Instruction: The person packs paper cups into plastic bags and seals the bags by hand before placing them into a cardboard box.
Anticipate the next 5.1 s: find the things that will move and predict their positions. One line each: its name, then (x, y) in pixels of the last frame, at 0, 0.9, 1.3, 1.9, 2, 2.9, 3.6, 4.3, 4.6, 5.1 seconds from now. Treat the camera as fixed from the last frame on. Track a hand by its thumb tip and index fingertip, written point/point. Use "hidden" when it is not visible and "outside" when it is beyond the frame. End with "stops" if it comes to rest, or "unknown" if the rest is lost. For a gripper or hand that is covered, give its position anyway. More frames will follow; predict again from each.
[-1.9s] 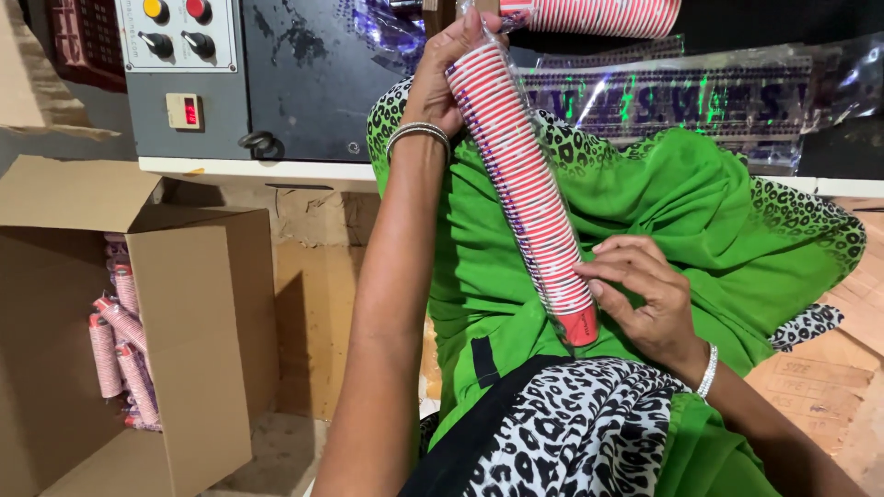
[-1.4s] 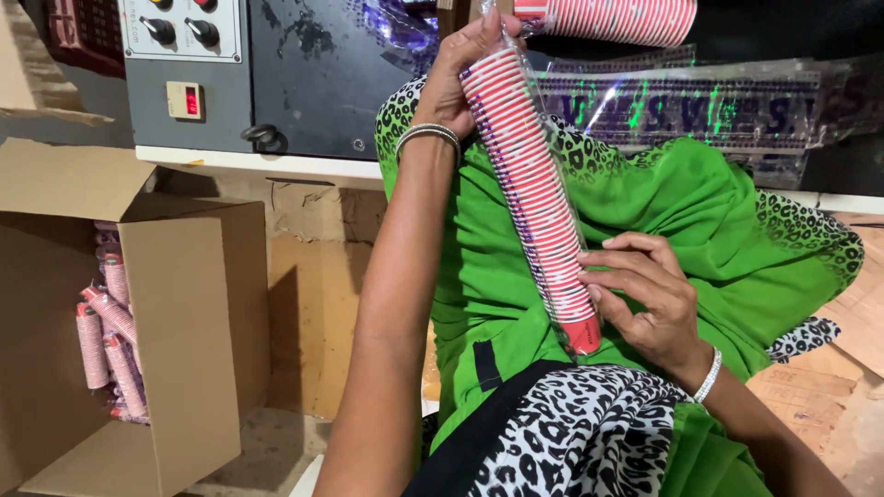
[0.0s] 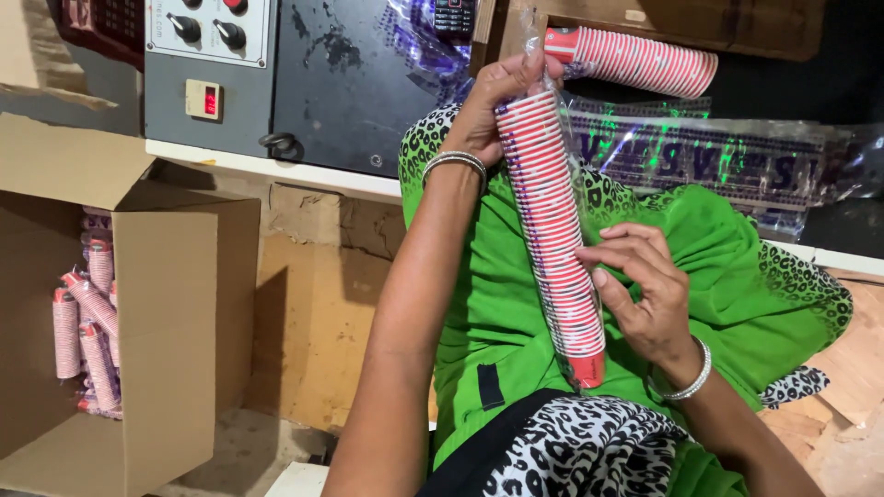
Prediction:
bagged stack of red paper cups: (552, 232) (552, 234) (547, 227) (545, 230) (545, 230) (543, 237) (547, 243) (578, 336) outside outside
left hand: (537, 58)/(555, 72) (534, 54)/(553, 73) (529, 51)/(550, 68) (529, 49)/(551, 67) (528, 48)/(551, 66) (526, 50)/(548, 65) (529, 49)/(553, 66) (613, 137)/(641, 123) outside outside
right hand: (591, 273)/(585, 251) (583, 240)/(574, 219) (571, 226)/(560, 209) (572, 201)/(556, 176) (571, 200)/(552, 177) (563, 182)/(545, 143) (564, 171)/(534, 148) (672, 182)/(685, 109) outside (834, 479)/outside

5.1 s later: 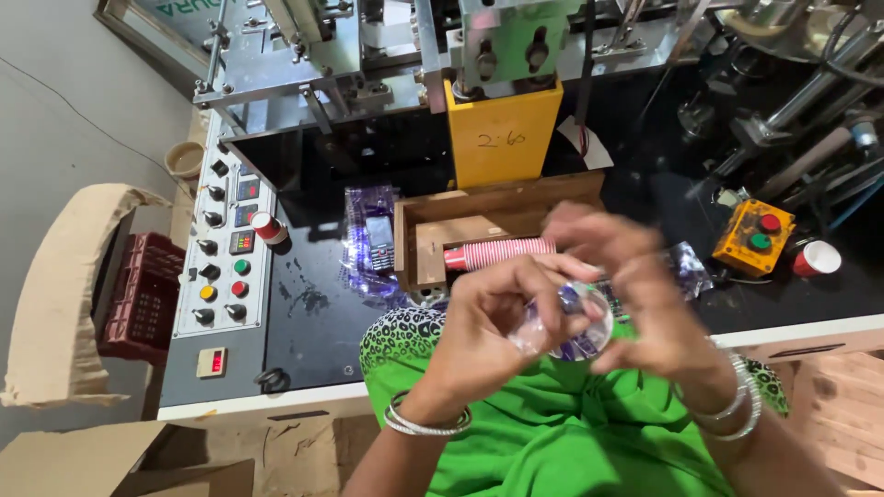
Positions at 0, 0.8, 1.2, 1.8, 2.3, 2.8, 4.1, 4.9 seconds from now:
bagged stack of red paper cups: (579, 326) (535, 322) (188, 436) hidden hidden hidden hidden hidden
long stack of red paper cups: (500, 254) (500, 254) (506, 267) (481, 235) (459, 230) (456, 224) (457, 210) (462, 214)
short stack of red paper cups: hidden hidden hidden hidden outside outside (525, 233) (496, 236)
left hand: (574, 320)/(552, 311) (473, 342)/(451, 309) (280, 437)/(237, 420) (397, 230)/(378, 212) (426, 229)/(414, 216) (432, 216)/(426, 209) (485, 250)/(482, 234) (494, 261)/(505, 223)
right hand: (555, 342)/(568, 274) (589, 258)/(595, 287) (467, 254)/(473, 229) (506, 239)/(513, 200) (474, 252)/(503, 224) outside (515, 270)/(515, 263) (515, 228)/(518, 195)

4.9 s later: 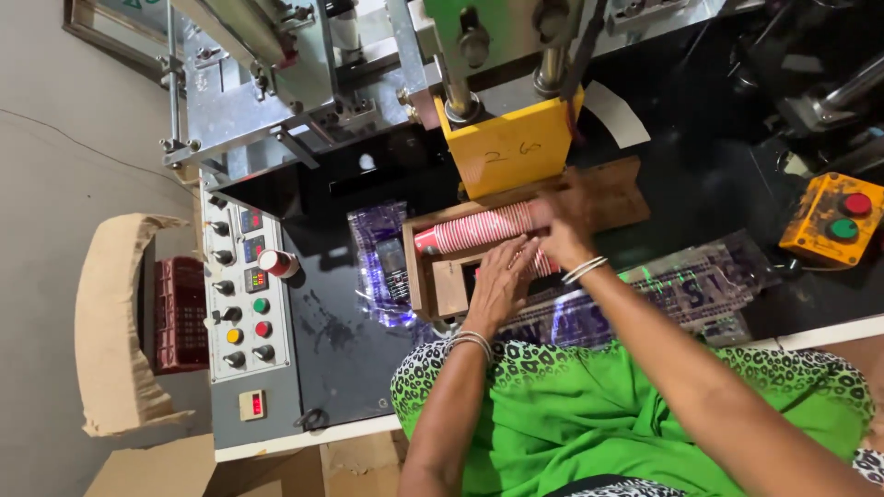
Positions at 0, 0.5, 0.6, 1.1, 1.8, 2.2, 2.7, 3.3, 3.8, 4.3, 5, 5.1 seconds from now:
long stack of red paper cups: (481, 228) (492, 214) (492, 214) (505, 218) stops
short stack of red paper cups: (525, 262) (513, 258) (516, 263) (517, 267) (519, 265) (532, 272) (495, 275) stops
clear plastic bag with purple print: hidden hidden hidden hidden hidden hidden (633, 291) (647, 327) (633, 334) (618, 339) (584, 304) (581, 307)
left hand: (527, 280)/(534, 237) (519, 282)/(528, 238) (520, 282)/(535, 244) (524, 284)/(534, 246) (525, 282)/(530, 240) (538, 292)/(541, 248) (539, 307)/(559, 277) (644, 332)/(642, 324) (647, 384)/(635, 323) (628, 343)/(610, 328) (558, 315)/(547, 310) (559, 311)/(555, 309)
right hand: (548, 227)/(546, 190) (547, 265)/(553, 254) (537, 271)/(541, 262) (600, 189)/(603, 186) (600, 195)/(602, 187) (568, 265)/(575, 257) (692, 297)/(708, 276) (668, 347)/(681, 317) (666, 339)/(659, 340) (634, 336)/(654, 343) (611, 310)/(614, 317) (608, 313)/(610, 319)

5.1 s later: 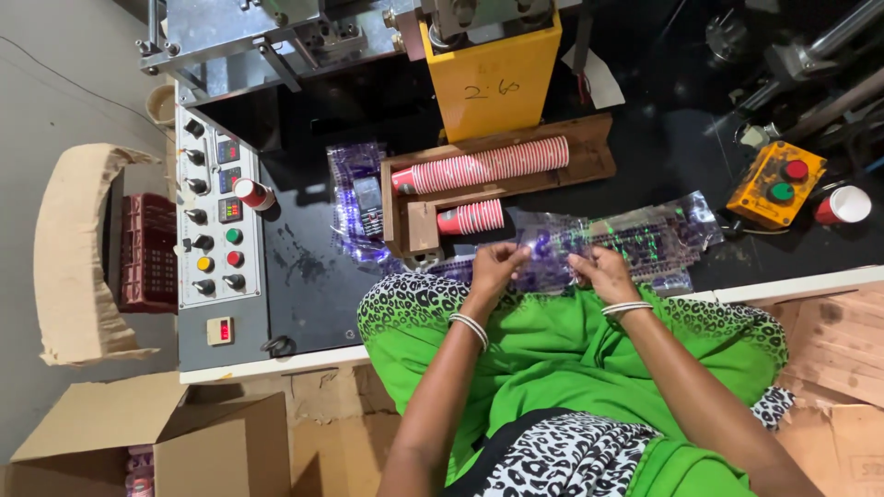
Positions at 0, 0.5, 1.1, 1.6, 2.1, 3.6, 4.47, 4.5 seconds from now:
long stack of red paper cups: (481, 166) (481, 166) (481, 166) (481, 166) (481, 166) (564, 336) (626, 359) (640, 349)
clear plastic bag with purple print: (548, 254) (555, 261) (564, 258) (550, 246) (476, 223) (523, 243) (629, 354) (642, 351)
left hand: (526, 251)/(523, 252) (556, 242)/(538, 258) (560, 245)/(557, 240) (544, 230)/(540, 223) (432, 190)/(427, 193) (539, 203)/(546, 198) (636, 349)/(617, 344) (650, 351)/(633, 340)
right hand: (572, 259)/(573, 265) (573, 250)/(575, 240) (578, 244)/(577, 230) (561, 230)/(558, 216) (541, 208)/(539, 203) (568, 269)/(543, 250) (676, 402)/(672, 391) (681, 396)/(672, 382)

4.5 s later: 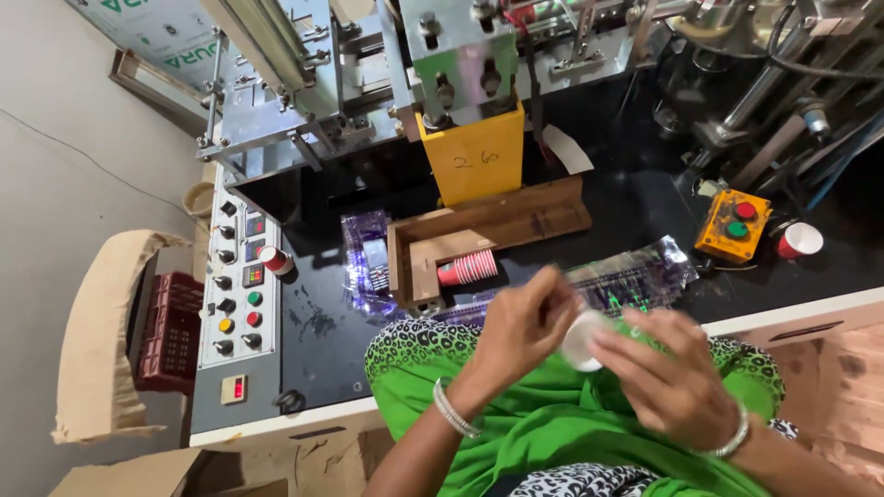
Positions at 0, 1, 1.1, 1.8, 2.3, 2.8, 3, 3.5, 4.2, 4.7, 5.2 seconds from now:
long stack of red paper cups: (587, 342) (617, 373) (590, 325) (706, 395) (787, 50) (616, 248) (563, 309) (535, 326) (546, 286) (528, 357) (527, 340)
clear plastic bag with purple print: (584, 337) (631, 354) (598, 310) (703, 384) (778, 67) (617, 276) (567, 301) (536, 323) (546, 286) (532, 354) (527, 337)
left hand: (577, 318)/(564, 312) (589, 338)/(592, 323) (565, 277)/(571, 285) (623, 368)/(626, 366) (632, 230)/(625, 252) (601, 277)/(604, 272) (584, 292)/(587, 284) (551, 308)/(553, 309) (538, 283)/(530, 271) (556, 305)/(540, 291) (502, 323)/(490, 316)
right hand: (619, 369)/(605, 351) (676, 260)/(669, 274) (698, 249)/(678, 249) (694, 321)/(692, 304) (753, 208)/(761, 208) (629, 267)/(628, 256) (580, 271)/(572, 252) (567, 274)/(547, 257) (521, 328)/(538, 252) (572, 302)/(575, 297) (555, 319)/(576, 326)

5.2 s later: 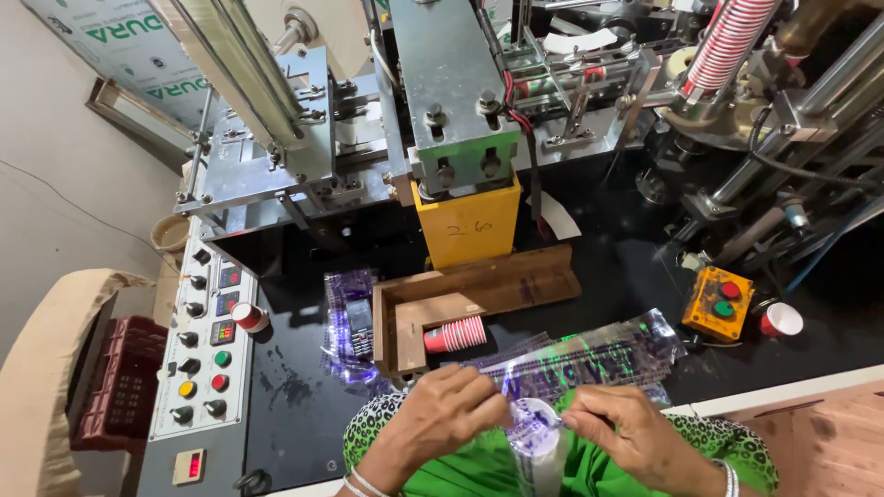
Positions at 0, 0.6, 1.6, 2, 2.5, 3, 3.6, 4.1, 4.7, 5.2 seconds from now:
long stack of red paper cups: (537, 445) (561, 400) (582, 390) (536, 386) (564, 359) (484, 376) (331, 484) hidden hidden hidden
short stack of red paper cups: (454, 335) (454, 335) (454, 335) (454, 335) (454, 335) (454, 335) (438, 324) (403, 299) stops
clear plastic bag with purple print: (536, 439) (564, 394) (589, 390) (543, 386) (569, 358) (482, 373) (322, 484) hidden hidden hidden
left hand: (509, 420)/(496, 411) (549, 483)/(547, 418) (507, 424)/(487, 363) (473, 427)/(465, 376) (488, 400)/(505, 375) (494, 416)/(518, 377) (391, 466)/(397, 431) outside (492, 353)/(493, 340) (491, 336)/(490, 327)
right hand: (567, 421)/(588, 427) (659, 319)/(641, 307) (628, 408)/(639, 351) (571, 393)/(578, 343) (589, 366)/(595, 298) (522, 315)/(505, 288) (454, 345)/(449, 309) (437, 332)/(464, 304) (547, 320)/(550, 311) (543, 242)/(557, 221)

